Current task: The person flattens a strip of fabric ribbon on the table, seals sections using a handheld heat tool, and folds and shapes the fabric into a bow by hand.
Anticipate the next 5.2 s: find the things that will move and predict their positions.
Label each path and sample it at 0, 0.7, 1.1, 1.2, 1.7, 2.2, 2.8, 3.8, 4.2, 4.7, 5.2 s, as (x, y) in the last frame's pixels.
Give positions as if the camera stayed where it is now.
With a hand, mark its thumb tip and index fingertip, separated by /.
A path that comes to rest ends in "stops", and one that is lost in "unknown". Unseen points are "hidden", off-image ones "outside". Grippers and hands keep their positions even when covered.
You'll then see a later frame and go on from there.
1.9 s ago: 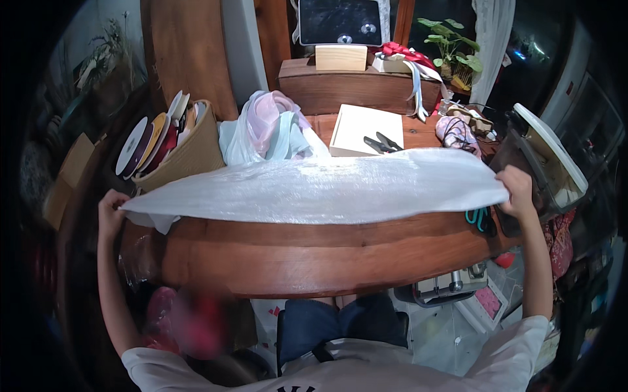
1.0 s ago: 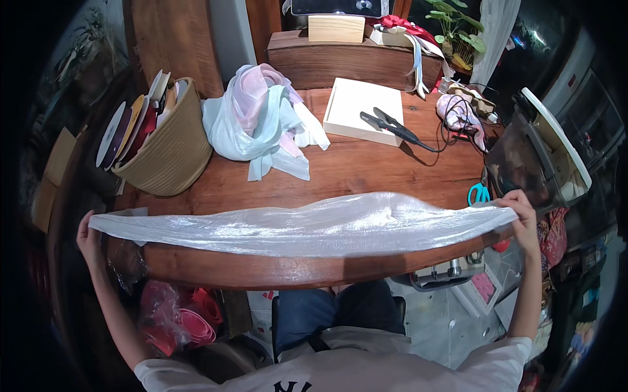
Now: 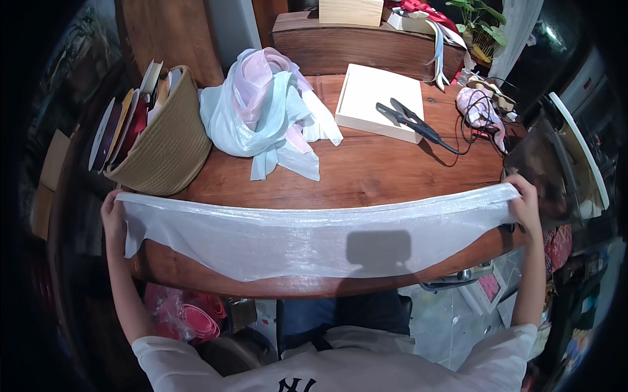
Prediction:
white sheer fabric ribbon: (312, 243) (303, 255) (305, 227) (305, 231) (305, 231) (307, 232) (307, 236) (266, 238) (254, 269) (283, 268) (320, 260)
left hand: (119, 197)/(122, 193) (115, 218)/(118, 215) (118, 211)/(119, 206) (116, 214)/(117, 209) (110, 216)/(109, 208) (114, 221)/(112, 214) (121, 217)/(121, 213) (134, 214)/(135, 213) (83, 234)/(84, 240) (112, 226)/(111, 232) (126, 216)/(124, 220)
right hand: (511, 193)/(506, 185) (506, 187)/(503, 187) (501, 183)/(497, 173) (506, 186)/(504, 176) (514, 187)/(514, 178) (512, 192)/(513, 186) (508, 189)/(511, 193) (472, 188)/(475, 189) (532, 208)/(533, 213) (485, 208)/(488, 212) (473, 199)/(475, 195)

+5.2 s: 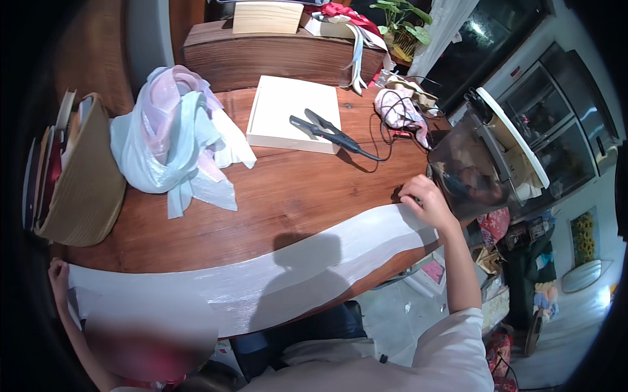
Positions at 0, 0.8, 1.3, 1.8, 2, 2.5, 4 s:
white sheer fabric ribbon: (257, 289) (256, 291) (242, 281) (224, 253) (226, 250) (209, 256) (221, 241)
left hand: (65, 266)/(64, 272) (65, 267)/(64, 274) (64, 263)/(64, 270) (71, 252)/(70, 257) (72, 247)/(69, 248) (73, 288)/(65, 276) (58, 273)/(61, 276)
right hand: (402, 202)/(404, 197) (395, 213)/(399, 210) (397, 178)/(401, 180) (391, 167)/(396, 166) (388, 165)/(392, 164) (415, 212)/(415, 199) (415, 184)/(417, 184)

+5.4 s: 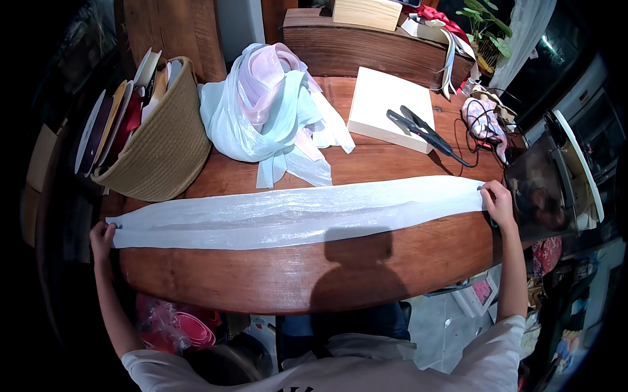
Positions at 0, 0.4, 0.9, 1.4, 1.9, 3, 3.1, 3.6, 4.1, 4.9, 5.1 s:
white sheer fabric ribbon: (299, 216) (298, 213) (295, 214) (293, 203) (271, 384) outside outside outside outside outside (416, 376)
left hand: (112, 226)/(110, 233) (117, 220)/(113, 225) (218, 243)/(223, 224) (222, 211)/(224, 213) (168, 377)/(197, 360) outside outside outside outside outside outside
right hand: (485, 190)/(486, 190) (481, 190)/(483, 189) (372, 224)/(361, 207) (348, 202)/(350, 204) (356, 383)/(349, 380) outside/(385, 390) outside outside/(346, 381) outside (488, 377)/(476, 371) (515, 335)/(508, 307)

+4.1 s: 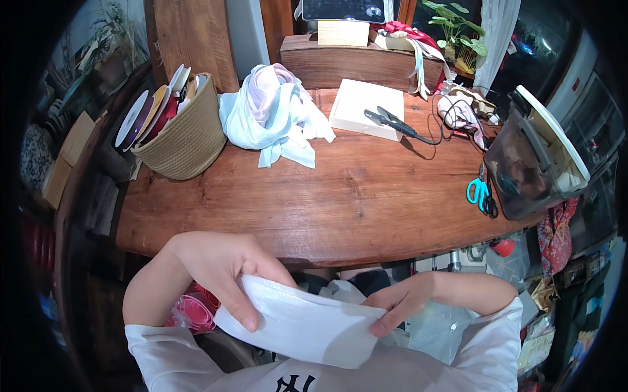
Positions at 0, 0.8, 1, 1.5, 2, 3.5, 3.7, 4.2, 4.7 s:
white sheer fabric ribbon: (306, 325) (344, 316) (329, 236) (325, 209) (354, 239) (332, 274) (332, 278) (326, 297) (325, 282)
left hand: (256, 329)/(300, 303) (238, 324)/(256, 325) (197, 261)/(237, 247) (174, 216)/(243, 153) (269, 202)/(301, 208) (348, 284)/(352, 272) (345, 288)/(351, 276) (336, 305)/(348, 294) (336, 298)/(344, 286)
right hand: (377, 333)/(359, 341) (460, 323)/(442, 313) (469, 256)/(448, 222) (443, 240)/(411, 218) (434, 227)/(398, 244) (344, 259)/(339, 248) (350, 254)/(343, 247) (346, 281)/(348, 275) (335, 275)/(327, 263)

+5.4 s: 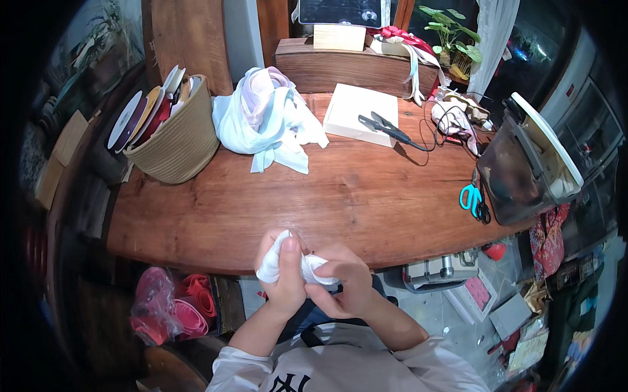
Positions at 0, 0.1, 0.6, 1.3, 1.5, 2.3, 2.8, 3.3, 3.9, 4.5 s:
white sheer fabric ribbon: (304, 265) (304, 264) (314, 260) (317, 249) (321, 256) (321, 260) (326, 260) (326, 266) (317, 255) (317, 257)
left hand: (290, 238)/(296, 247) (292, 236)/(297, 247) (323, 266)/(314, 246) (312, 261)/(303, 243) (332, 280)/(319, 255) (313, 265)/(305, 244) (318, 265)/(318, 238) (325, 270)/(331, 256) (303, 250)/(295, 244) (275, 248)/(286, 242)
right hand: (307, 284)/(315, 267) (306, 284)/(312, 268) (326, 276)/(331, 267) (329, 271)/(325, 254) (335, 275)/(325, 251) (333, 258)/(328, 244) (340, 253)/(336, 243) (337, 258)/(328, 245) (343, 259)/(343, 248) (359, 242)/(358, 233)

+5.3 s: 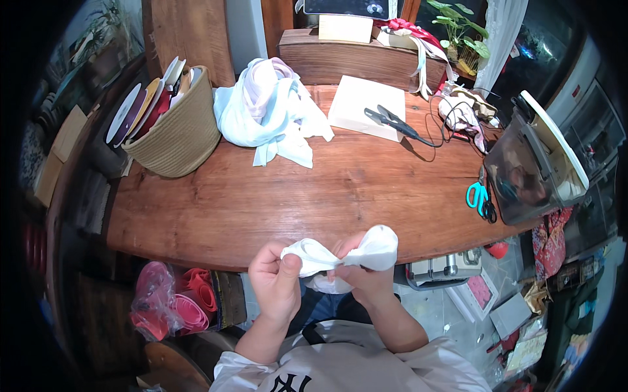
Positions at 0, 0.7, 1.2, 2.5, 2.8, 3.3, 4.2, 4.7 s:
white sheer fabric ribbon: (336, 262) (330, 254) (323, 254) (317, 250) (317, 248) (321, 258) (312, 252) (322, 245)
left hand: (291, 258)/(296, 254) (307, 237)/(302, 218) (300, 221)/(316, 222) (265, 235)/(280, 240) (285, 237)/(282, 239) (293, 250)/(290, 252) (252, 223)/(286, 232) (267, 223)/(279, 226)
right hand: (330, 273)/(339, 255) (334, 259)/(334, 228) (355, 243)/(354, 212) (351, 221)/(345, 212) (342, 231)/(348, 216) (340, 226)/(336, 222) (344, 223)/(362, 204) (354, 217)/(359, 207)

